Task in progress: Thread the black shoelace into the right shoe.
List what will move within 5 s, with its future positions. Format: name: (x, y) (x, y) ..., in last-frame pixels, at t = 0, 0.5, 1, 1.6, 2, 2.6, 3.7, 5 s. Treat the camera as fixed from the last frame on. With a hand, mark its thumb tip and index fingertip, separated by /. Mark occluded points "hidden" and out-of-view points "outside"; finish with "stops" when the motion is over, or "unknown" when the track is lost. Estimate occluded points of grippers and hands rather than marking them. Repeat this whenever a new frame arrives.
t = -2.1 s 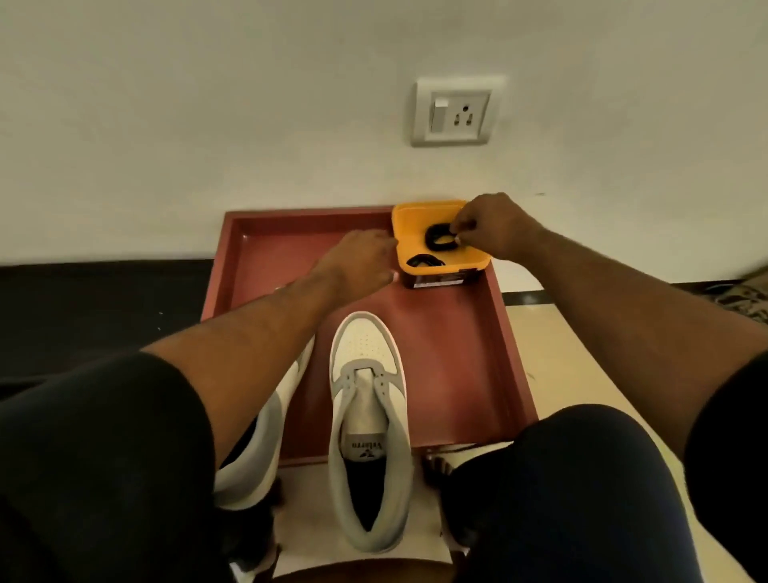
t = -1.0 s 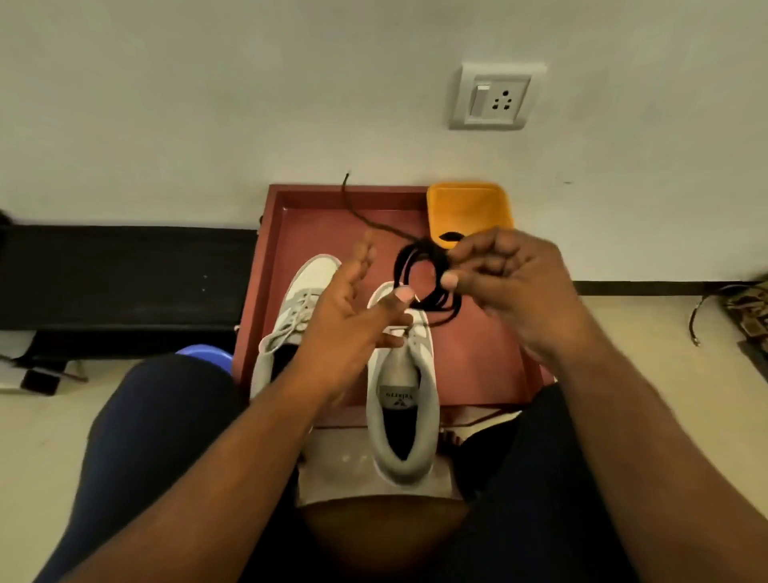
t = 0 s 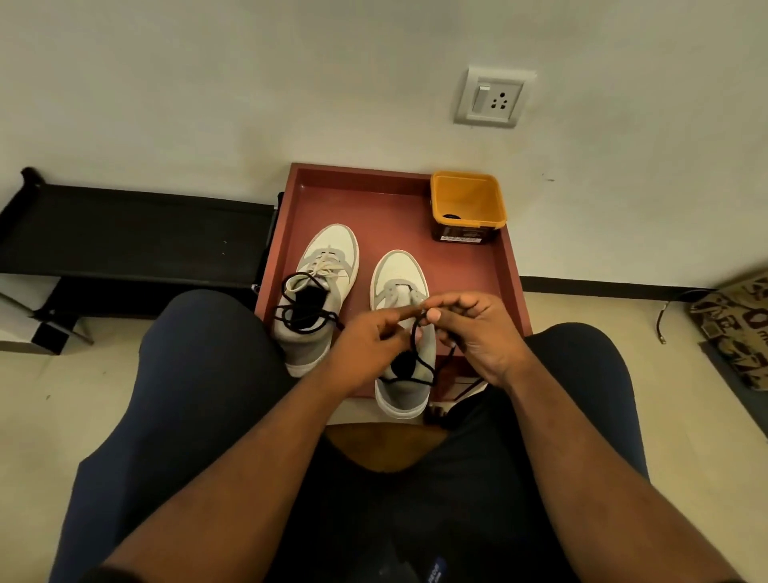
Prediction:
black shoelace: (415, 337) (410, 278) (375, 263) (379, 263) (378, 263) (397, 251) (382, 263) (423, 264)
white and grey sneaker without white lace: (402, 337) (402, 337) (403, 336) (402, 335) (397, 340) (398, 343) (396, 344) (391, 322)
left hand: (415, 325)/(427, 305) (365, 238)/(382, 235) (416, 315)/(418, 303) (407, 305)/(411, 307) (401, 293)/(409, 283) (404, 294)/(394, 259) (401, 292)/(405, 267) (398, 282)/(402, 277)
right hand: (428, 314)/(420, 304) (451, 316)/(445, 311) (451, 294)/(445, 310) (447, 292)/(447, 290) (431, 294)/(431, 287) (434, 283)/(428, 283) (417, 297)/(414, 293) (412, 304)/(416, 278)

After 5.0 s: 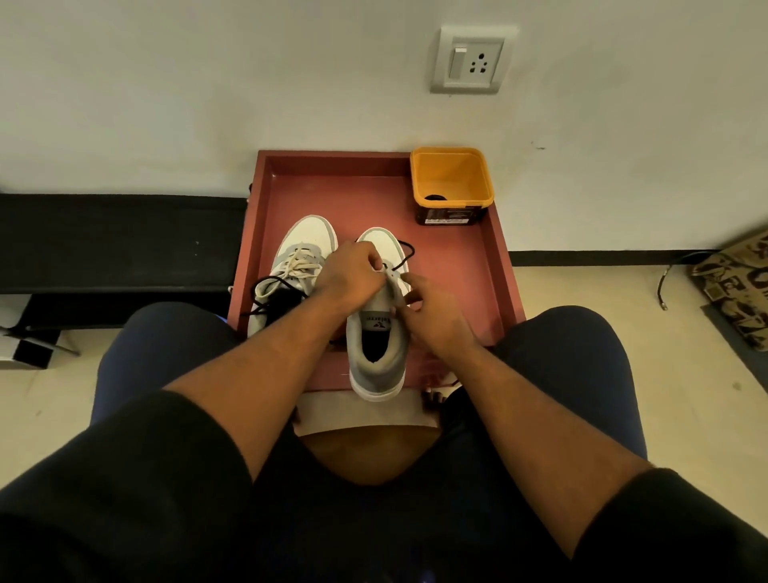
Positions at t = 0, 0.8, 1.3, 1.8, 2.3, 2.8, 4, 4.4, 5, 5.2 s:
black shoelace: (404, 255) (389, 294) (315, 307) (324, 320) (321, 322) (319, 318) (325, 322) (307, 311) (371, 205) (381, 263)
white and grey sneaker without white lace: (378, 316) (380, 308) (376, 313) (386, 316) (376, 300) (376, 301) (403, 308) (390, 274) (409, 298) (425, 295)
left hand: (379, 277)/(383, 270) (383, 320)/(375, 329) (396, 380)/(383, 349) (418, 381)/(384, 379) (401, 349)/(375, 352) (394, 372)/(384, 358) (368, 342)/(381, 313) (365, 301)/(373, 308) (278, 175)/(292, 184) (347, 306)/(349, 316)
right hand: (394, 300)/(398, 270) (380, 301)/(392, 253) (370, 290)/(377, 305) (437, 266)/(406, 307) (409, 301)/(438, 349) (400, 323)/(410, 329) (428, 313)/(424, 303) (427, 287)/(421, 274) (441, 296)/(436, 291) (446, 296)/(443, 296)

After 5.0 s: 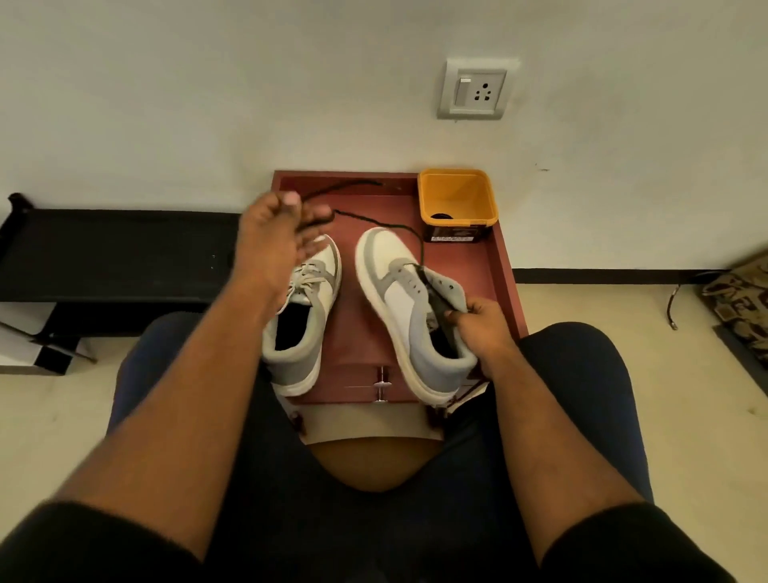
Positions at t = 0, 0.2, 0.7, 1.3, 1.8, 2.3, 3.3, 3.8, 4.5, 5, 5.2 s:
black shoelace: (378, 224) (388, 278) (369, 265) (362, 263) (368, 260) (375, 263) (376, 266) (379, 265) (377, 247) (388, 304) (356, 278)
white and grey sneaker without white lace: (414, 313) (430, 309) (404, 321) (381, 312) (382, 312) (383, 313) (395, 315) stops
left hand: (292, 197)/(305, 205) (354, 319)/(356, 329) (409, 365)/(397, 300) (398, 365)/(384, 361) (396, 373)/(385, 367) (400, 365)/(393, 358) (404, 383)/(399, 375) (365, 299)/(363, 280) (351, 200)/(346, 174) (371, 298)/(378, 296) (280, 255)/(290, 255)
right hand: (445, 311)/(441, 306) (451, 311)/(448, 311) (422, 323)/(434, 329) (413, 374)/(415, 371) (399, 335)/(417, 345) (422, 362)/(426, 372) (412, 316)/(428, 304) (423, 319)/(429, 294) (396, 288)/(376, 304) (398, 310)/(394, 323) (414, 305)/(408, 310)

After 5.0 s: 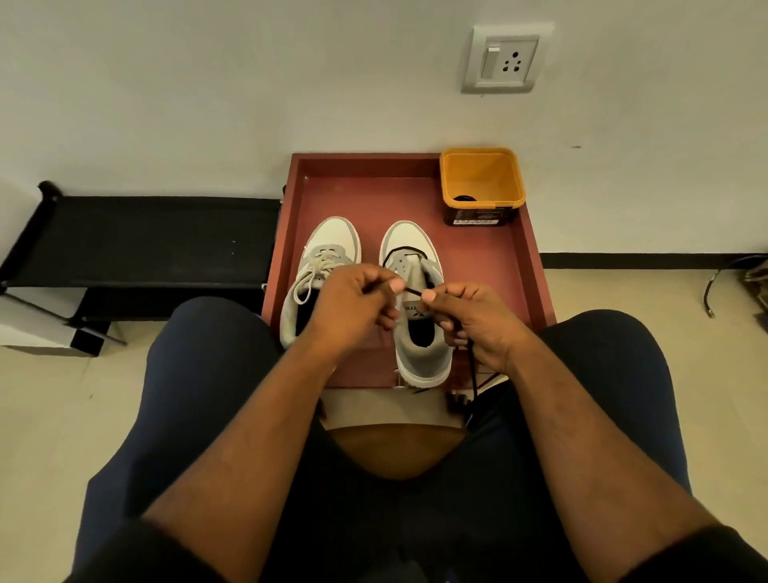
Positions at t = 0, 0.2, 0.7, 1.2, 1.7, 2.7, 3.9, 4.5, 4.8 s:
black shoelace: (412, 290) (378, 263) (408, 294) (400, 245) (397, 245) (394, 244) (390, 226) (393, 236) (402, 262)
white and grey sneaker without white lace: (415, 305) (415, 305) (415, 305) (415, 305) (416, 298) (415, 299) (415, 286) (418, 296) (419, 297)
left hand: (394, 283)/(401, 281) (301, 238)/(311, 239) (394, 293)/(394, 292) (398, 248)/(396, 249) (383, 254)/(387, 259) (400, 254)/(404, 253) (398, 264)/(389, 218) (405, 318)/(395, 335) (406, 343)/(399, 350)
right hand: (422, 295)/(417, 309) (438, 290)/(432, 295) (427, 298)/(424, 299) (410, 245)/(412, 252) (410, 262)/(406, 258) (411, 260)/(408, 255) (415, 330)/(410, 329) (431, 358)/(422, 354) (423, 340)/(428, 324)

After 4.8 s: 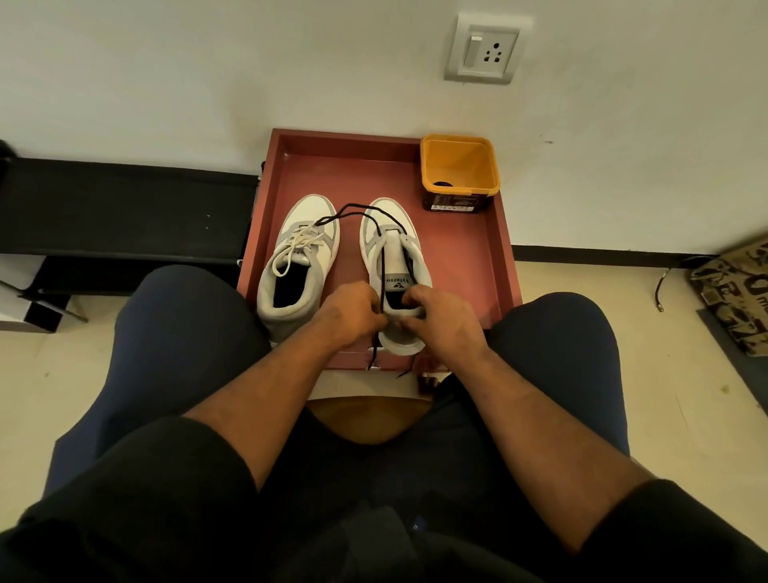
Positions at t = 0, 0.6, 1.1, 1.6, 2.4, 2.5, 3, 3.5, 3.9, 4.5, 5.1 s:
black shoelace: (379, 240) (382, 221) (381, 234) (386, 243) (385, 243) (384, 244) (382, 242) (379, 244) (384, 252) (379, 272) (385, 258)
left hand: (381, 319)/(373, 325) (361, 289)/(354, 272) (366, 370)/(364, 373) (369, 290)/(368, 291) (374, 306)/(366, 294) (369, 306)/(366, 303) (364, 315)/(366, 316) (365, 320)/(363, 325) (359, 337)/(357, 340) (403, 231)/(400, 224) (383, 234)/(383, 238)
right hand: (397, 316)/(402, 302) (398, 310)/(397, 289) (395, 307)/(399, 294) (394, 306)/(398, 294) (425, 306)/(422, 266) (424, 305)/(421, 267) (425, 304)/(419, 275) (394, 316)/(405, 274) (391, 326)/(405, 295) (412, 261)/(408, 261) (410, 267)/(408, 248)

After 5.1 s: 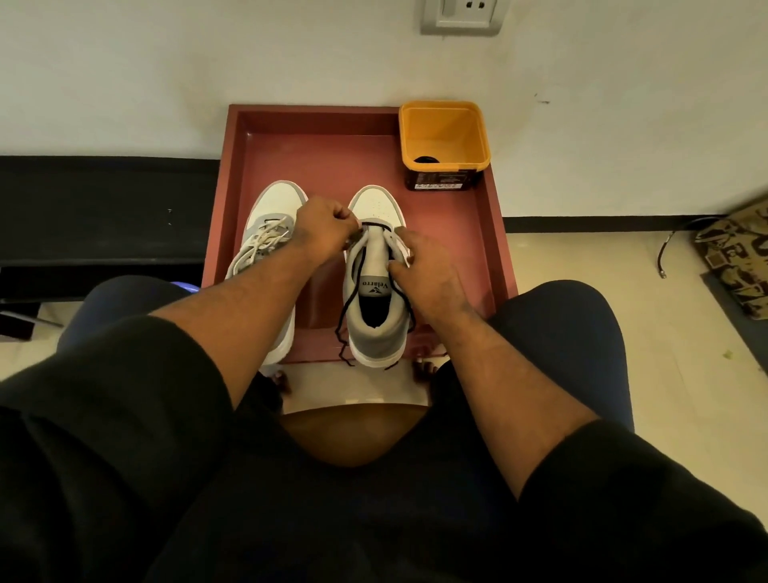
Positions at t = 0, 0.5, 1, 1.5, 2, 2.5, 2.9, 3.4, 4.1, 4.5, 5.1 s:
black shoelace: (362, 252) (348, 295) (388, 257) (394, 259) (357, 233) (345, 219) (387, 267) (388, 271) (391, 263) (391, 266) (392, 273)
left hand: (359, 225)/(358, 230) (354, 250)/(346, 281) (367, 263)/(366, 214) (393, 237)/(403, 216) (289, 196)/(280, 178) (282, 213)/(293, 223) (393, 256)/(396, 235) (362, 222)/(369, 226) (379, 239)/(386, 239) (374, 241)/(382, 244) (375, 249)/(387, 254)
right hand: (390, 262)/(387, 239) (355, 276)/(351, 290) (397, 251)/(392, 253) (412, 250)/(407, 247) (428, 237)/(425, 231) (431, 237)/(431, 231) (395, 243)/(403, 235) (377, 245)/(388, 239) (395, 252)/(378, 253) (391, 249)/(375, 248) (396, 244)/(384, 245)

